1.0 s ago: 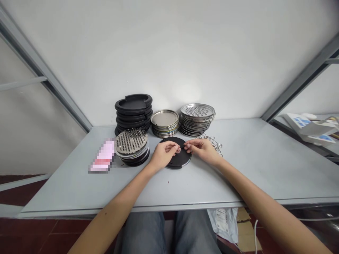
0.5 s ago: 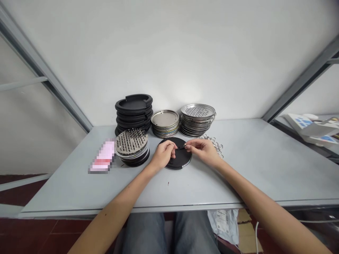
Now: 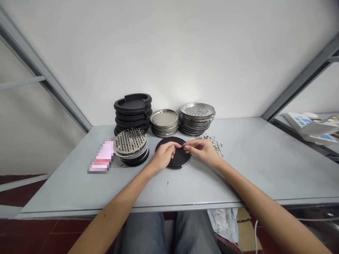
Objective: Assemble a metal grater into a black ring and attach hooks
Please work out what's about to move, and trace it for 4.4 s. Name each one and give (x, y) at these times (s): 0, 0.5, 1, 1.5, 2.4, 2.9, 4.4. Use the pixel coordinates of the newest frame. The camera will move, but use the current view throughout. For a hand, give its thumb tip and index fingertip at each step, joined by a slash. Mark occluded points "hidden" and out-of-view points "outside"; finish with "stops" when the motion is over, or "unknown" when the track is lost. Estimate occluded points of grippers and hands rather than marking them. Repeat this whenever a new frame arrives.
right hand: (185, 147)/(184, 147) (187, 146)/(186, 146) (185, 149)/(182, 150) (184, 150)/(181, 152) stops

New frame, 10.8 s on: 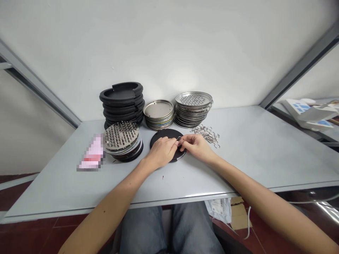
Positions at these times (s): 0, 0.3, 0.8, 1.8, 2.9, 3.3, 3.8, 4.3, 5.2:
small metal hook: (180, 143) (180, 143) (180, 144) (181, 143) (182, 139) (182, 140) (182, 141) (182, 139) (185, 135)
left hand: (176, 143)/(174, 150) (176, 143)/(174, 150) (175, 146)/(174, 150) (176, 147)/(173, 150) (176, 144)/(176, 145) (176, 145)/(176, 146) (176, 146)/(176, 148) (177, 145)/(176, 149) (179, 142)/(182, 146)
right hand: (182, 144)/(179, 145) (182, 144)/(179, 145) (180, 145)/(179, 145) (182, 141)/(182, 142) (183, 139)/(179, 141) (182, 140)/(180, 143) (183, 141)/(180, 143) (184, 139)/(181, 141) (182, 138)/(175, 137)

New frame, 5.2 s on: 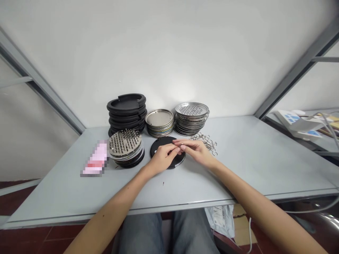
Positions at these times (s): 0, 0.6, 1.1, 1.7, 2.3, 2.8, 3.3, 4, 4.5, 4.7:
small metal hook: (185, 142) (186, 140) (184, 140) (182, 140) (180, 145) (180, 145) (179, 149) stops
left hand: (179, 149)/(182, 153) (177, 155)/(179, 154) (175, 154)/(178, 149) (174, 152)/(176, 153) (171, 148)/(176, 146) (174, 146)/(179, 139) (177, 144)/(180, 145) (181, 150)/(180, 153) (180, 151)/(182, 157) (180, 153)/(180, 159)
right hand: (182, 146)/(175, 144) (187, 138)/(181, 137) (185, 140)/(182, 139) (183, 142)/(180, 142) (182, 146)/(178, 145) (181, 146)/(178, 140) (178, 148)/(174, 143) (181, 150)/(177, 150) (183, 149)/(180, 150) (184, 150)/(180, 151)

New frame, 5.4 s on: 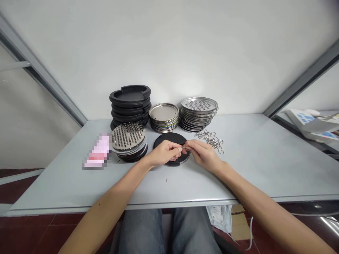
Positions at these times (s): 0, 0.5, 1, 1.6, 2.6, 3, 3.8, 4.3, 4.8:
small metal hook: (183, 147) (182, 145) (182, 145) (182, 145) (176, 139) (175, 138) stops
small metal hook: (185, 147) (184, 145) (184, 143) (183, 144) (179, 148) (179, 148) (182, 151) (186, 140) (178, 130)
left hand: (185, 149)/(185, 155) (182, 147)/(183, 152) (179, 149)/(178, 151) (179, 150)/(178, 153) (175, 142)/(175, 147) (172, 140)/(172, 146) (178, 139)/(180, 137) (179, 137)/(179, 138) (181, 139)/(180, 140)
right hand: (190, 148)/(184, 150) (190, 148)/(182, 146) (191, 148)/(182, 146) (191, 149)/(182, 147) (186, 144)/(182, 138) (182, 150)/(179, 149) (182, 151)/(182, 151) (187, 137)/(185, 138) (179, 129)/(178, 130)

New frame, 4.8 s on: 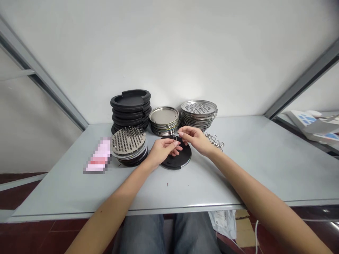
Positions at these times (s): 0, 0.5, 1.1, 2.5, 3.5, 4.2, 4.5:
small metal hook: (179, 133) (178, 138) (180, 135) (179, 136) (179, 140) stops
right hand: (179, 133)/(178, 134) (178, 139)/(175, 142) (182, 136)/(179, 136) (184, 134)/(182, 133) (180, 139)/(178, 141) (180, 144)/(177, 145) (180, 144)/(176, 145)

